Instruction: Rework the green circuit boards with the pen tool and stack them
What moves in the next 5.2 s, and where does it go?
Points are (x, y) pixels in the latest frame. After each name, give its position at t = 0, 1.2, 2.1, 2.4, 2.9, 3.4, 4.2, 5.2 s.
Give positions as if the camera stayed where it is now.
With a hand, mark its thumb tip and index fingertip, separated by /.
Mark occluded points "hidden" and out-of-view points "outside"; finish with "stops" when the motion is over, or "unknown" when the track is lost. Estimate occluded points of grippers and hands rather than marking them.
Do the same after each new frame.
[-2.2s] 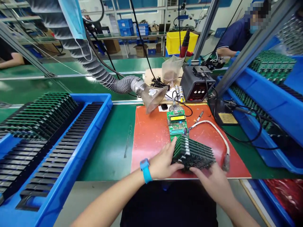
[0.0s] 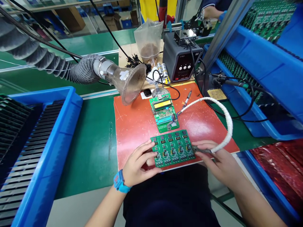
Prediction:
left hand: (160, 169)/(157, 154) (161, 172)/(157, 153) (161, 174)/(156, 150) (164, 178)/(161, 152) (164, 170)/(164, 152) (163, 169)/(161, 151) stops
right hand: (199, 153)/(197, 149) (198, 152)/(200, 149) (198, 153)/(200, 149) (198, 153)/(200, 150) (198, 153)/(200, 150) (198, 152)/(200, 149) (200, 151)/(204, 146) (190, 152)/(192, 150)

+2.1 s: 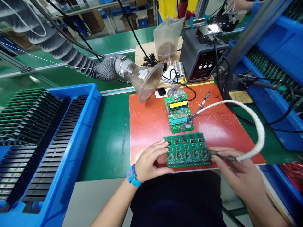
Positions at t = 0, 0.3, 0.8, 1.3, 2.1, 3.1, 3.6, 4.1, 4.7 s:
pen tool with white-wrapped cable: (227, 158) (227, 158) (227, 158) (226, 158) (230, 156) (217, 157) stops
left hand: (173, 175)/(170, 150) (176, 179)/(174, 152) (176, 171)/(177, 153) (175, 170)/(174, 151) stops
right hand: (215, 158)/(217, 155) (215, 159)/(217, 155) (215, 158)/(217, 155) (214, 158)/(218, 155) (218, 157)/(223, 152) (205, 157)/(208, 155) stops

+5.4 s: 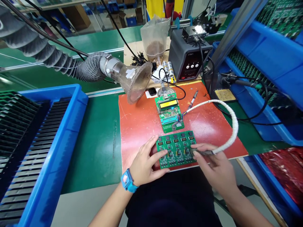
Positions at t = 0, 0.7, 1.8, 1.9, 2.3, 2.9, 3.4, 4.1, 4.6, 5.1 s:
pen tool with white-wrapped cable: (205, 153) (206, 153) (198, 155) (197, 154) (195, 158) (196, 157) (199, 158) (196, 156) (195, 155) (194, 155)
right hand: (196, 154)/(198, 151) (196, 153)/(198, 151) (189, 156)/(190, 152) (189, 156)/(190, 152) (188, 157)/(187, 155) (188, 156)/(188, 155) (189, 157)/(192, 154) (188, 156)/(187, 152) stops

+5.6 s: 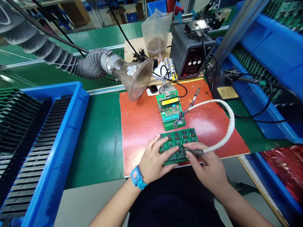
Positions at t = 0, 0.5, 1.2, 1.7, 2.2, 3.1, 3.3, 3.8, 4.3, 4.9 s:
pen tool with white-wrapped cable: (196, 152) (195, 152) (195, 151) (195, 152) (190, 153) (185, 154) (186, 153) stops
left hand: (176, 165)/(176, 147) (171, 168)/(171, 149) (171, 168)/(167, 142) (170, 166)/(168, 143) stops
right hand: (189, 152)/(188, 149) (189, 152)/(188, 150) (189, 152)/(188, 149) (189, 152)/(187, 148) (183, 155)/(182, 150) (179, 153)/(179, 151) stops

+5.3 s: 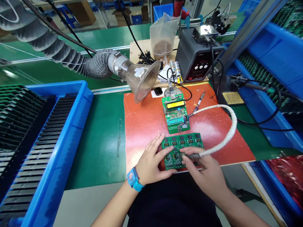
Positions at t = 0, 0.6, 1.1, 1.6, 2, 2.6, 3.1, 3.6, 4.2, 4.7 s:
pen tool with white-wrapped cable: (192, 156) (192, 156) (193, 156) (191, 159) (185, 160) stops
right hand: (186, 157)/(186, 154) (186, 157)/(185, 154) (186, 157)/(185, 154) (183, 161)/(183, 156) (178, 160)/(176, 155) stops

